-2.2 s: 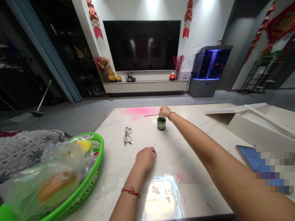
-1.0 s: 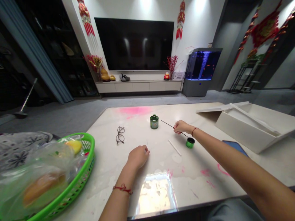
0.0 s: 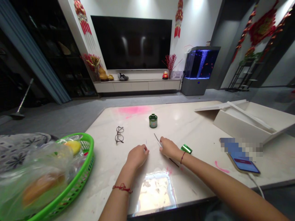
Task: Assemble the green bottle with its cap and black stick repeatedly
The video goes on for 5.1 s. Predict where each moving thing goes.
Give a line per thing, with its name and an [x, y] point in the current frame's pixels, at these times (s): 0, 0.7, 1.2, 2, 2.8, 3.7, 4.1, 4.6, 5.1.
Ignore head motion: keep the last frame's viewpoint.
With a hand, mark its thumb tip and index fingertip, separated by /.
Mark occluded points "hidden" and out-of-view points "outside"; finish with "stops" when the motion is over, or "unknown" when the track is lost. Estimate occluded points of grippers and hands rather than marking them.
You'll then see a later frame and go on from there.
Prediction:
green glass bottle: [153, 121] [153, 121] [153, 121] [152, 123] [156, 143] [157, 144] [156, 143] [156, 144] [153, 132]
shiny green cap: [186, 149] [172, 127] [164, 114] [153, 114] [156, 133] [157, 134] [157, 133] [157, 134] [153, 123]
thin black stick: [165, 152] [176, 151] stops
left hand: [148, 151]/[147, 152] [148, 150]/[147, 152] [149, 150]/[147, 152] [148, 151]/[147, 152] [160, 150]/[152, 133] [162, 148]/[156, 136] [161, 147]/[155, 136] [144, 152]/[140, 140] [143, 155]/[139, 147]
right hand: [162, 148]/[161, 143] [186, 145]/[183, 143] [161, 115]/[163, 110] [150, 122]/[154, 113] [165, 128]/[159, 126] [163, 131]/[162, 124] [155, 137]/[154, 128] [156, 151]/[158, 134] [152, 137]/[155, 128]

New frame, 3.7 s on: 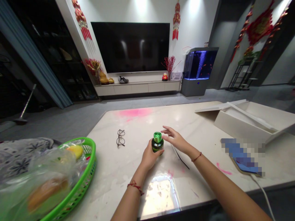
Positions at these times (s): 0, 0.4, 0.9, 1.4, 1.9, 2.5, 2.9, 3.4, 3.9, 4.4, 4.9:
green glass bottle: [158, 146] [157, 145] [157, 147] [154, 134] [153, 127] stops
shiny green cap: [158, 137] [157, 136] [157, 137] [154, 125] [152, 119] stops
thin black stick: [178, 155] [178, 155] [178, 155] [178, 155] [178, 155] [173, 149] [165, 134] [166, 129] stops
left hand: [163, 150]/[157, 138] [162, 149]/[156, 139] [145, 155]/[141, 142] [144, 158]/[141, 149] [145, 157]/[141, 151] [146, 157]/[141, 151] [146, 156]/[141, 150] [147, 148]/[147, 155] [142, 137]/[148, 153] [148, 143]/[149, 146] [149, 142]/[149, 145]
right hand: [163, 134]/[162, 127] [155, 140]/[154, 131] [157, 153]/[158, 136] [152, 139]/[155, 130] [151, 133]/[156, 127] [173, 146]/[171, 142] [164, 131]/[165, 129] [176, 138]/[178, 142] [177, 128]/[178, 144] [162, 128]/[164, 130] [149, 126]/[157, 120]

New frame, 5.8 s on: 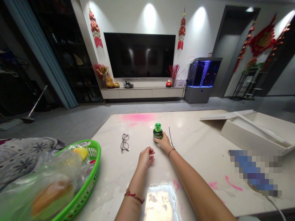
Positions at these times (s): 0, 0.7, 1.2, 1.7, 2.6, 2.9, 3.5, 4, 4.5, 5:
green glass bottle: [158, 136] [162, 148] [162, 148] [162, 150] [166, 155] stops
shiny green cap: [158, 128] [162, 138] [161, 138] [161, 140] [167, 144] stops
left hand: [152, 147]/[152, 151] [151, 148]/[152, 150] [151, 146]/[152, 150] [151, 147]/[152, 151] [168, 162]/[165, 149] [169, 162]/[164, 150] [170, 161]/[164, 150] stops
right hand: [154, 139]/[158, 133] [159, 153]/[161, 143] [158, 147]/[165, 139] [159, 149]/[162, 140] [167, 149]/[166, 137] [165, 145]/[167, 141] [163, 148]/[165, 141] [164, 147]/[165, 142] stops

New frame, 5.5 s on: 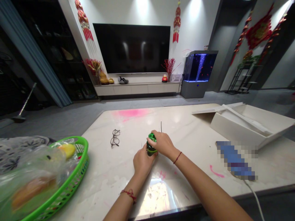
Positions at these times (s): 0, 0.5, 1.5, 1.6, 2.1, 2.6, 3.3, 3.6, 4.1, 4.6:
left hand: [156, 152]/[151, 146] [156, 152]/[152, 146] [157, 156]/[153, 143] [157, 155]/[153, 142] [150, 142]/[148, 140] [150, 142]/[150, 142] stops
right hand: [148, 139]/[152, 137] [147, 137]/[152, 136] [150, 142]/[153, 131] [151, 142]/[154, 131] [155, 131]/[156, 131] [152, 140]/[151, 134] [152, 140]/[149, 130] [151, 141]/[152, 128] [155, 142]/[153, 128] [153, 141]/[152, 132]

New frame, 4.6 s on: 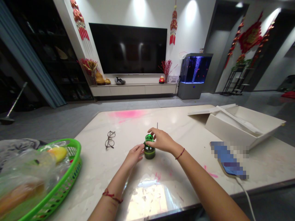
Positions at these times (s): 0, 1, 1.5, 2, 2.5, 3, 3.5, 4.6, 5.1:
right hand: [148, 144]/[148, 134] [148, 144]/[145, 137] [146, 143]/[143, 136] [147, 143]/[141, 136] [150, 142]/[144, 132] [148, 141]/[145, 128] [149, 142]/[145, 134] [146, 139]/[147, 135] [149, 140]/[147, 133]

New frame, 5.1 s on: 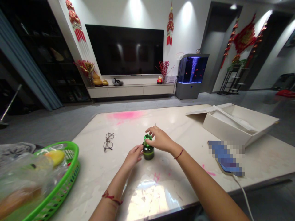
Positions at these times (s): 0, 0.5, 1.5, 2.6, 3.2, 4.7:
shiny green cap: [148, 139] [147, 140] [147, 140] [148, 140] [148, 140] [157, 135]
right hand: [148, 141]/[145, 133] [149, 139]/[147, 133] [146, 146]/[146, 126] [146, 146]/[143, 132] [147, 145]/[145, 131] [158, 142]/[157, 133]

